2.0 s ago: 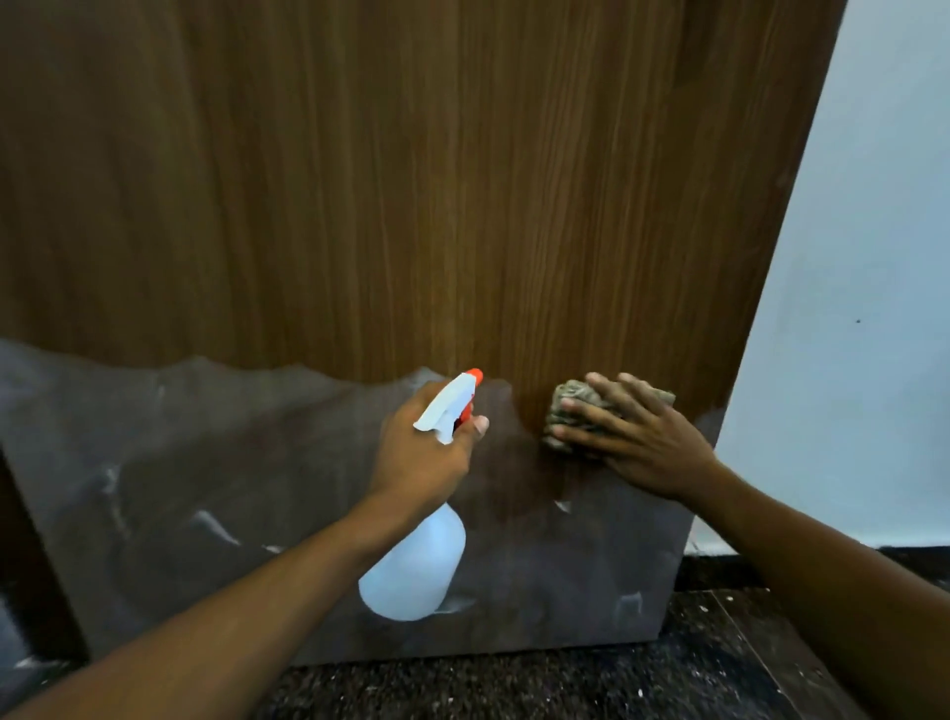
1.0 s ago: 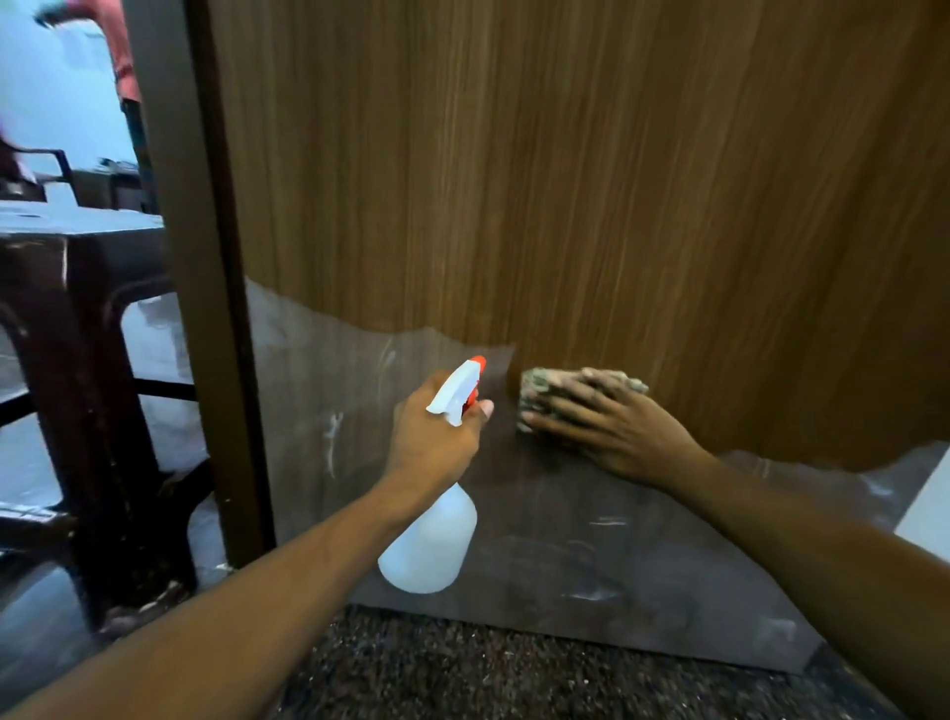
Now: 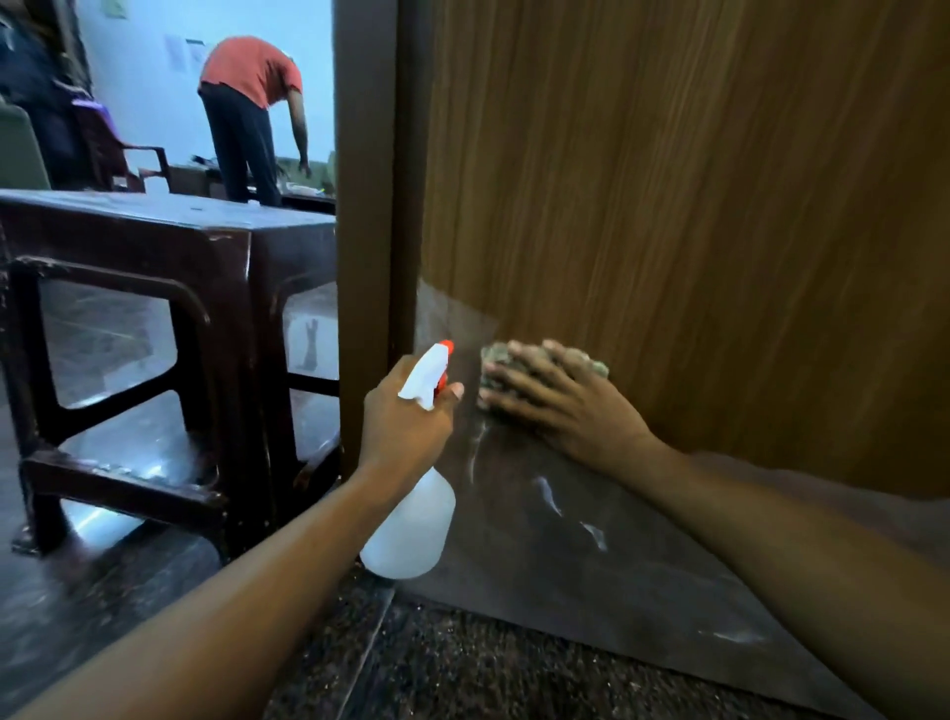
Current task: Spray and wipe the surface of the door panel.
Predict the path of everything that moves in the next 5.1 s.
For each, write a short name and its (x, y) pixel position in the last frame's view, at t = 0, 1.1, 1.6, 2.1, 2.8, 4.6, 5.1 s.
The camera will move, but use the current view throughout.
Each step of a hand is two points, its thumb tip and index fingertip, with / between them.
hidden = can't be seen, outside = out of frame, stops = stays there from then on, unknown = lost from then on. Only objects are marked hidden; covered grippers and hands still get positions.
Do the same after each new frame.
white spray bottle with orange nozzle: (413, 480) (349, 478) (397, 504) (461, 514) (587, 537) (795, 593) (838, 632)
checkered cleaning cloth: (531, 374) (449, 324) (549, 439) (618, 504) (725, 495) outside outside
left hand: (461, 380)/(442, 353) (396, 380)/(384, 353) (450, 410)/(437, 379) (514, 429)/(496, 390) (635, 458)/(618, 428) (832, 541)/(854, 523) unknown
right hand: (536, 414)/(492, 381) (428, 361)/(401, 314) (549, 472)/(511, 435) (629, 541)/(585, 497) (715, 533)/(693, 481) outside unknown

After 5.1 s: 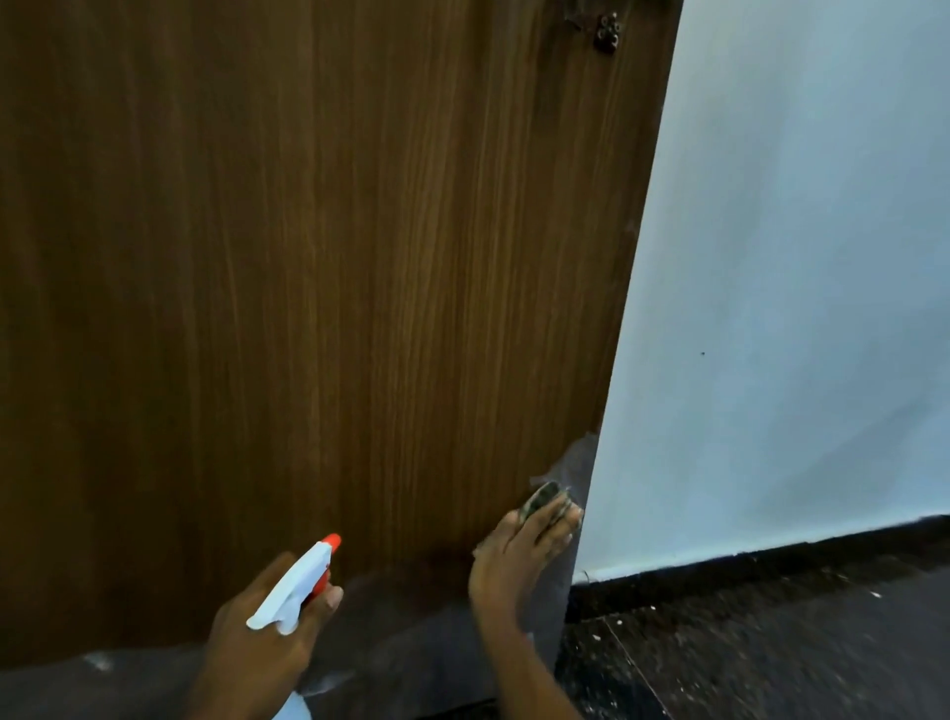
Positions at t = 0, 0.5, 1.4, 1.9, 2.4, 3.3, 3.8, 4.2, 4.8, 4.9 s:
white spray bottle with orange nozzle: (261, 687) (337, 696) outside outside outside outside outside outside outside outside
checkered cleaning cloth: (522, 514) (548, 532) (549, 464) (525, 566) (450, 578) (359, 609) (295, 637) (196, 690) (125, 707) (43, 678)

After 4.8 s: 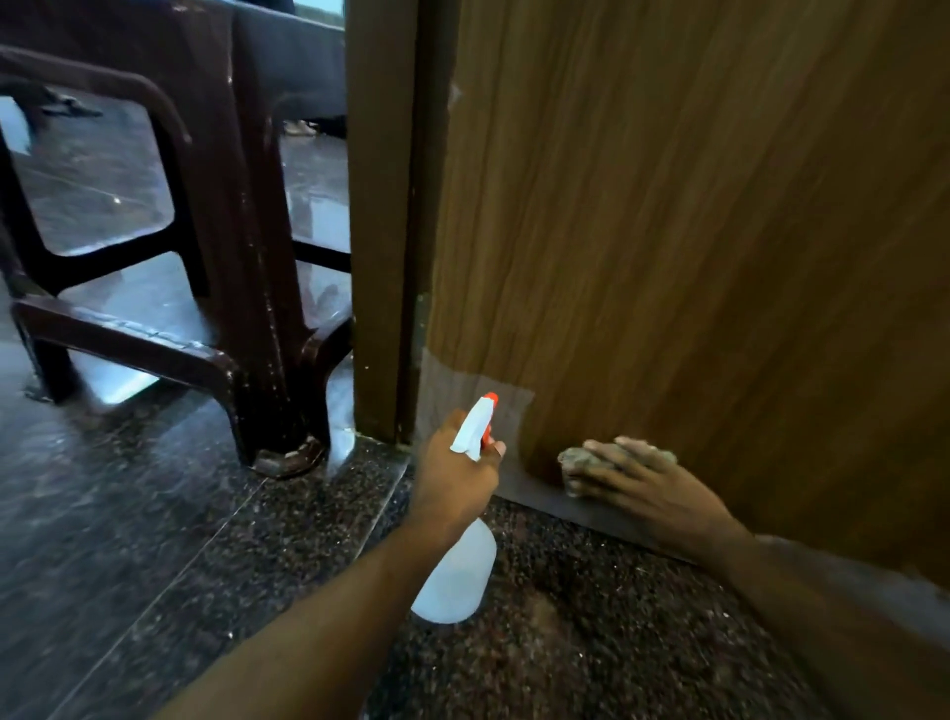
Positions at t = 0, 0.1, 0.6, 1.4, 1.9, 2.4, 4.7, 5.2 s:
white spray bottle with orange nozzle: (462, 527) (446, 526) (390, 523) (353, 538) (415, 538) (443, 551) (697, 618) (709, 618)
checkered cleaning cloth: (609, 469) (589, 426) (519, 436) (499, 440) (519, 492) (575, 504) outside outside
left hand: (500, 441)/(492, 422) (480, 444)/(480, 412) (419, 439)/(407, 422) (380, 455)/(376, 439) (443, 457)/(435, 426) (476, 468)/(463, 435) (737, 581)/(783, 559) (760, 589)/(789, 548)
right hand: (626, 498)/(582, 467) (604, 458)/(561, 426) (538, 455)/(488, 432) (520, 468)/(475, 444) (544, 524)/(502, 491) (597, 534)/(551, 500) outside unknown

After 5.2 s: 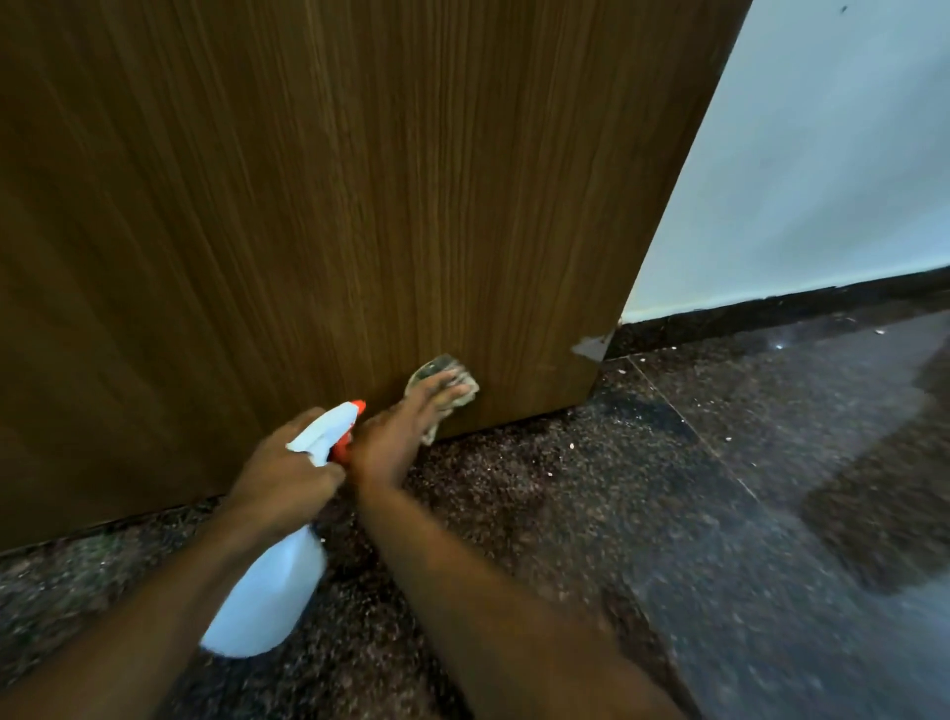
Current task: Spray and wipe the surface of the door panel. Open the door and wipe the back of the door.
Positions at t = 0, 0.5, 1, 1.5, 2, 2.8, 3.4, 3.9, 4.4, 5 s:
white spray bottle with orange nozzle: (285, 540) (311, 519) (290, 483) (226, 445) hidden hidden hidden hidden hidden hidden
checkered cleaning cloth: (593, 368) (611, 341) (595, 297) (461, 360) outside hidden hidden hidden hidden hidden
left hand: (340, 474)/(361, 416) (371, 439)/(360, 413) (329, 418)/(345, 363) (285, 345)/(280, 319) unknown

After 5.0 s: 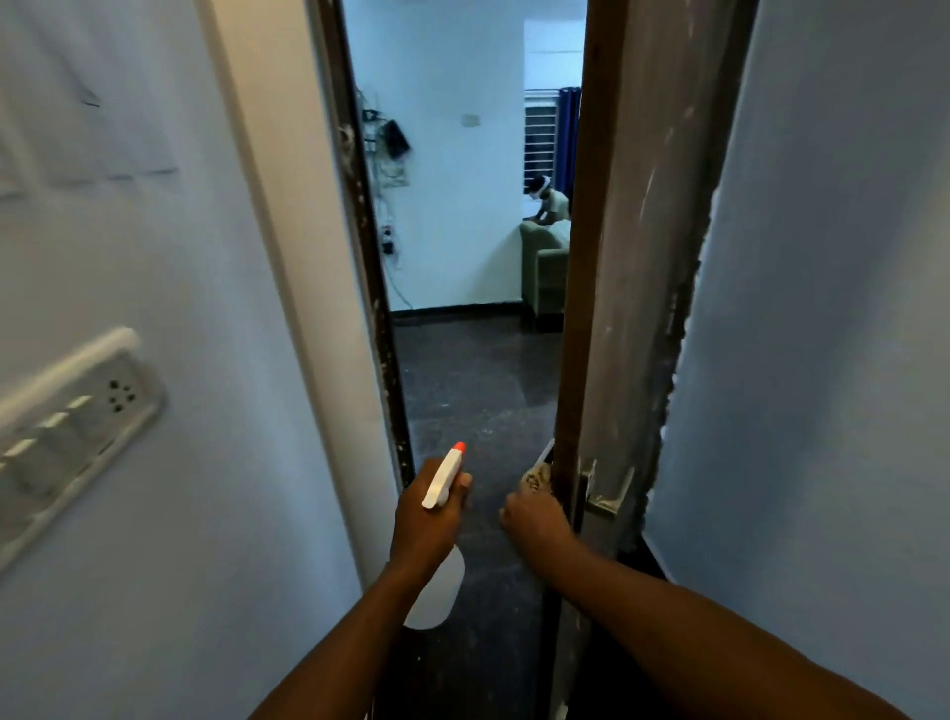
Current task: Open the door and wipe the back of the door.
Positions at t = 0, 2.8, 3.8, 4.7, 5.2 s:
white spray bottle with orange nozzle: (436, 548) (409, 301) (366, 63) outside outside
checkered cleaning cloth: (534, 481) (431, 320) outside outside outside
brown wooden door: (631, 304) (485, 16) stops
left hand: (469, 473)/(466, 469) (415, 254)/(399, 258) outside outside outside
right hand: (522, 519)/(523, 503) (440, 302)/(433, 307) outside outside outside

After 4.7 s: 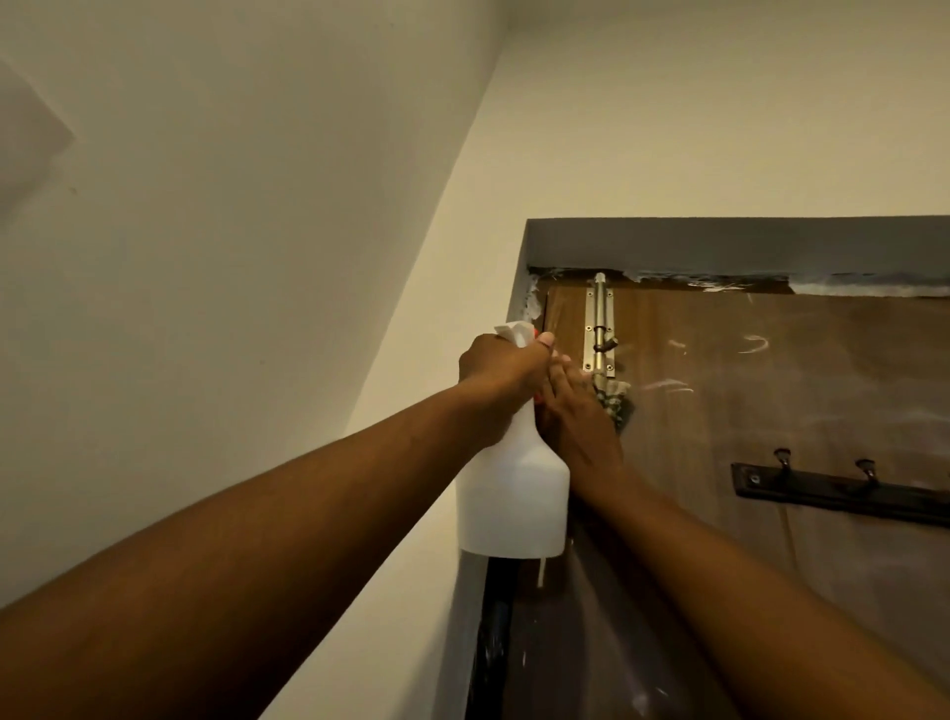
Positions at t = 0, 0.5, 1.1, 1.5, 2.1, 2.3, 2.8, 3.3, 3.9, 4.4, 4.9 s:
white spray bottle with orange nozzle: (514, 457) (518, 445) (504, 448) (499, 454) (580, 505) (586, 482) (593, 486) (639, 497) (792, 519) (856, 537) outside
checkered cleaning cloth: (606, 401) (561, 288) (551, 300) (552, 322) (706, 352) (653, 313) (720, 297) (795, 320) (914, 326) (918, 336) outside
left hand: (546, 331)/(519, 349) (548, 314)/(528, 337) (551, 315)/(527, 341) (546, 322)/(531, 349) (653, 375)/(607, 376) (658, 351)/(607, 348) (657, 354)/(610, 350) (709, 364)/(651, 358) (876, 374)/(803, 379) (945, 387)/(857, 384) outside
right hand: (523, 402)/(541, 355) (554, 290)/(573, 271) (554, 321)/(570, 286) (532, 359)/(534, 315) (690, 367)/(701, 323) (629, 327)/(639, 285) (687, 305)/(697, 273) (768, 334)/(768, 295) (888, 339)/(870, 305) (890, 357)/(863, 321) outside/(939, 297)

